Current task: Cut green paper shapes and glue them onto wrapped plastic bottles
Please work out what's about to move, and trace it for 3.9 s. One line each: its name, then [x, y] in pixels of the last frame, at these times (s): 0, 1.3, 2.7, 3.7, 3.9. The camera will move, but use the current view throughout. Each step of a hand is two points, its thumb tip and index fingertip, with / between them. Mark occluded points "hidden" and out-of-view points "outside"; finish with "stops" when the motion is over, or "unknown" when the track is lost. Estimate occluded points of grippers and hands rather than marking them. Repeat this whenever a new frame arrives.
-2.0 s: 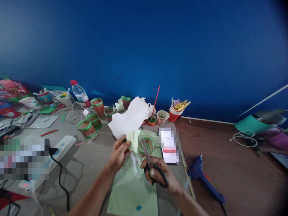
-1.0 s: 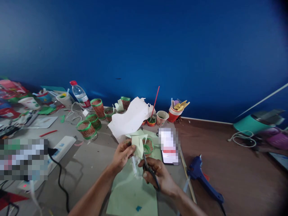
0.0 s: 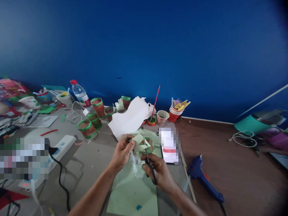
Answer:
black-handled scissors: [148, 161] [142, 164] [141, 165] [142, 165] [142, 162]
small light green paper cutout: [140, 143] [132, 142] [129, 141] [124, 131] [121, 129]
left hand: [136, 140]/[135, 142] [128, 135]/[128, 136] [132, 137]/[134, 140] [123, 131]/[122, 131] [126, 133]/[123, 131]
right hand: [141, 165]/[141, 162] [135, 172]/[138, 170] [138, 175]/[139, 172] [136, 176]/[138, 172] [137, 174]/[139, 170]

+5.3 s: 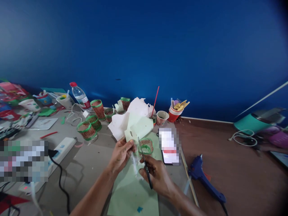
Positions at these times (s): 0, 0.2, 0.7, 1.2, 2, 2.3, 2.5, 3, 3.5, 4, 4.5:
small light green paper cutout: [131, 136] [132, 137] [135, 139] [135, 140] [134, 139] [133, 139] [133, 139] [133, 140] [136, 142] [136, 142] [133, 139]
left hand: [135, 140]/[134, 143] [136, 140]/[135, 143] [138, 143]/[138, 145] [139, 143]/[138, 147] [138, 144]/[137, 147] [139, 144]/[137, 147] [139, 144]/[136, 148] [139, 144]/[136, 147] [142, 146]/[138, 151] [142, 146]/[137, 152] [140, 143]/[136, 148]
right hand: [139, 171]/[139, 165] [140, 171]/[139, 165] [141, 168]/[140, 163] [141, 168]/[140, 164] [141, 168]/[139, 165] [140, 167]/[140, 164] [141, 167]/[140, 165] [140, 168]/[139, 165] [141, 166]/[140, 164] stops

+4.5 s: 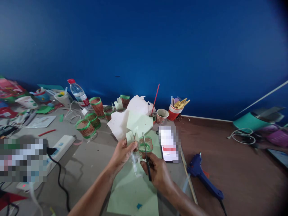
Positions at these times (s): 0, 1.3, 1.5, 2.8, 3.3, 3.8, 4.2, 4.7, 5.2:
black-handled scissors: [147, 160] [143, 168] [143, 170] [152, 161] [152, 160] [149, 162] [147, 163] stops
small light green paper cutout: [132, 137] [130, 133] [128, 131] [134, 138] [134, 135] [132, 138] stops
left hand: [139, 141]/[136, 146] [134, 138]/[131, 141] [132, 136]/[130, 137] [134, 137]/[133, 136] [131, 137]/[130, 138] [129, 135]/[128, 137] [125, 132]/[127, 135] [125, 132]/[127, 134] [127, 134]/[126, 132]
right hand: [141, 163]/[141, 162] [149, 178]/[135, 179] [153, 185]/[137, 186] [156, 172]/[143, 168] [154, 170]/[143, 164] [150, 172]/[141, 168] [147, 172]/[140, 170] [150, 174]/[140, 171] [148, 171]/[139, 170]

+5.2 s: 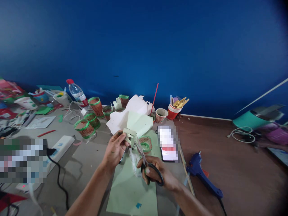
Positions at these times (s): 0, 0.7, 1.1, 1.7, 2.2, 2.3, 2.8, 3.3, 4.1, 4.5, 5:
small light green paper cutout: [130, 136] [131, 140] [133, 140] [132, 140] [131, 141] [132, 141] [132, 141] [133, 143] [132, 142] stops
left hand: [126, 134]/[124, 132] [130, 136]/[130, 138] [131, 137]/[132, 137] [131, 136]/[130, 139] [132, 136]/[130, 140] [131, 136]/[130, 140] [132, 136]/[131, 141] [134, 137]/[133, 143] [131, 136]/[131, 142] [131, 136]/[130, 141] [129, 135]/[128, 140]
right hand: [146, 171]/[138, 170] [140, 166]/[140, 164] [137, 167]/[139, 162] [136, 169]/[137, 164] [137, 171]/[136, 164] [137, 171]/[136, 164] [137, 170]/[136, 164] [138, 169]/[137, 163] [138, 167]/[137, 163] [137, 166]/[138, 164] [137, 169]/[138, 167]

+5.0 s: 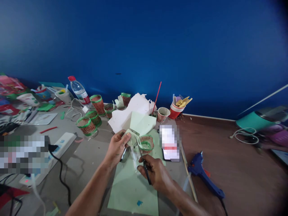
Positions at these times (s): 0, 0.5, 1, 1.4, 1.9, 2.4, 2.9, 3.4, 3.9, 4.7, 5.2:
black-handled scissors: [144, 161] [142, 162] [143, 162] [143, 162] [143, 161] [143, 161] [144, 160] [144, 160] [144, 160] [140, 165] [135, 168]
small light green paper cutout: [132, 139] [128, 137] [128, 137] [129, 139] [131, 140] [131, 140] [133, 142] [132, 142] [133, 143] [119, 126] [117, 129]
left hand: [131, 133]/[129, 138] [131, 133]/[128, 135] [131, 133]/[129, 137] [132, 134]/[130, 138] [134, 135]/[131, 140] [134, 135]/[131, 139] [136, 137]/[132, 141] [136, 137]/[132, 142] [137, 138]/[132, 144] [121, 128]/[117, 126] [122, 129]/[119, 129]
right hand: [138, 167]/[139, 165] [138, 168]/[139, 169] [138, 170]/[139, 167] [138, 169]/[138, 166] [138, 167]/[139, 165] [138, 169]/[139, 167] [138, 166]/[140, 165] [138, 167]/[140, 167] [138, 165]/[139, 165] [136, 175]/[139, 172] [138, 184]/[138, 166]

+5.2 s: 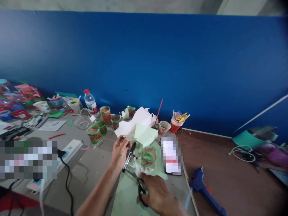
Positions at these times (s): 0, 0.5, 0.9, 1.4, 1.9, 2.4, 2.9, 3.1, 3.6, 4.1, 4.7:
small light green paper cutout: [126, 137] [131, 136] [139, 146] [145, 145] [145, 148] [148, 148] [148, 149] [147, 149] [147, 148] [142, 144] [144, 145]
left hand: [130, 138]/[126, 138] [132, 139]/[129, 139] [137, 143]/[135, 145] [140, 145]/[140, 147] [141, 149]/[141, 147] [144, 153]/[144, 151] [143, 153]/[143, 149] [142, 152]/[142, 146] [142, 149]/[141, 151] [142, 145]/[139, 146] [143, 146]/[142, 148]
right hand: [141, 197]/[141, 177] [141, 185]/[139, 176] [145, 151]/[143, 146] [148, 148]/[149, 154] [148, 152]/[148, 158] [151, 150]/[155, 158] [151, 149]/[155, 157] [151, 149]/[154, 157] [152, 149]/[149, 152] [153, 162]/[152, 144] [151, 161]/[153, 140]

